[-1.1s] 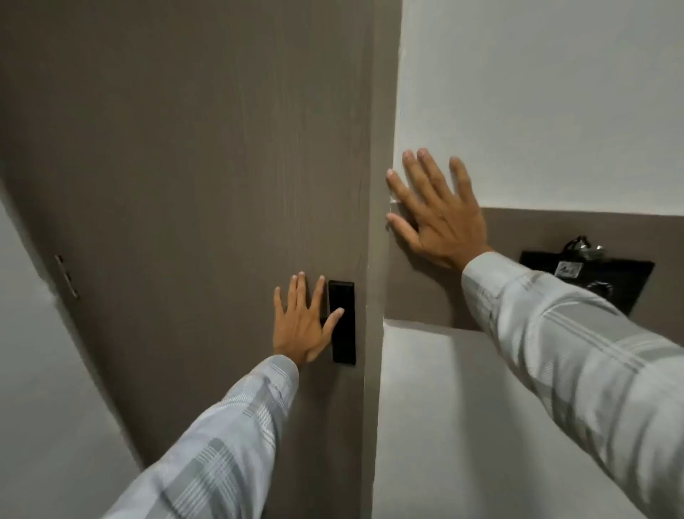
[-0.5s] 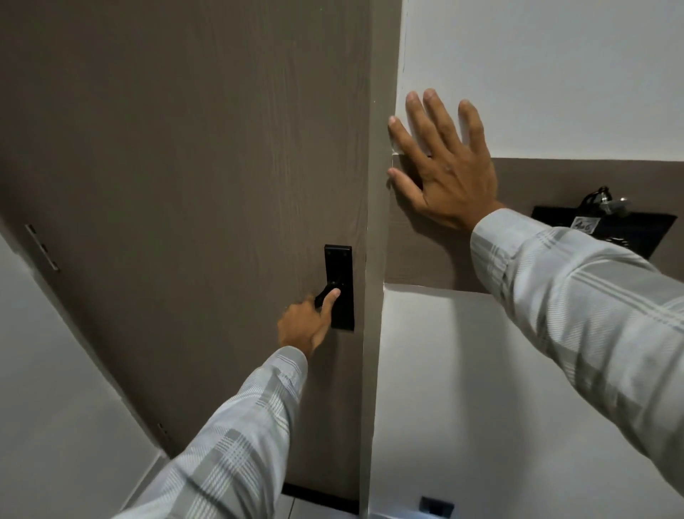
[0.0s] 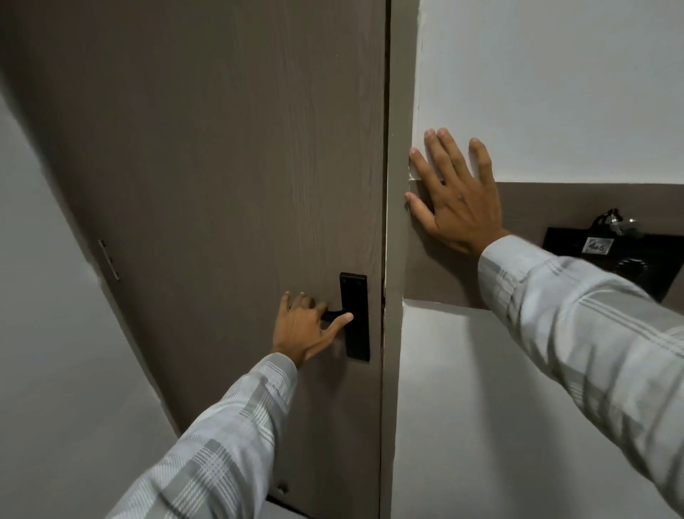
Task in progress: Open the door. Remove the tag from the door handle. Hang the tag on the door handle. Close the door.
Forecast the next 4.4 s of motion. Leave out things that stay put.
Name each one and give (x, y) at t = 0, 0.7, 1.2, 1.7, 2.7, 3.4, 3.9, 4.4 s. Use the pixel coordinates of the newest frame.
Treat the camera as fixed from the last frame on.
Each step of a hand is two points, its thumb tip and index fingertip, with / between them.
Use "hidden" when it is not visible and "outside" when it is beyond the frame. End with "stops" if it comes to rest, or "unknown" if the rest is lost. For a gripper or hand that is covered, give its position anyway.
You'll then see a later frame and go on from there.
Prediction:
brown wooden door with black lever handle: (246, 230) (271, 249) (254, 282) (243, 343) outside stops
white do-not-disturb tag: hidden (377, 335) (377, 335) (281, 399) outside outside outside hidden
left hand: (346, 314)/(323, 316) (320, 328)/(296, 356) (266, 375)/(221, 332) (270, 449)/(229, 382) outside outside outside outside/(250, 517)
right hand: (410, 191)/(419, 143) (396, 331)/(388, 316) (320, 396)/(329, 349) (285, 404)/(276, 401) outside outside outside (375, 457)/(357, 412)

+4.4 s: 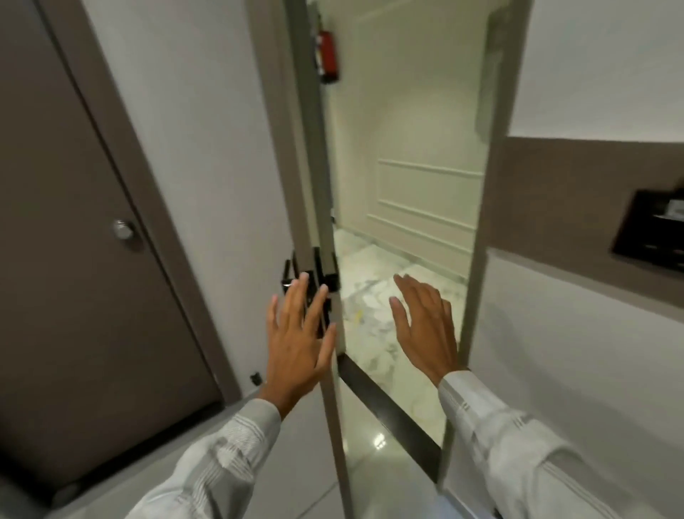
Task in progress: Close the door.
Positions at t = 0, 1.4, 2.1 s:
brown wooden door with black lever handle: (305, 209) (362, 174) (376, 164)
left hand: (334, 324)/(323, 285) (366, 268)/(381, 225) (436, 238)/(428, 212)
right hand: (396, 301)/(396, 279) (422, 191)/(418, 157) (450, 165)/(471, 138)

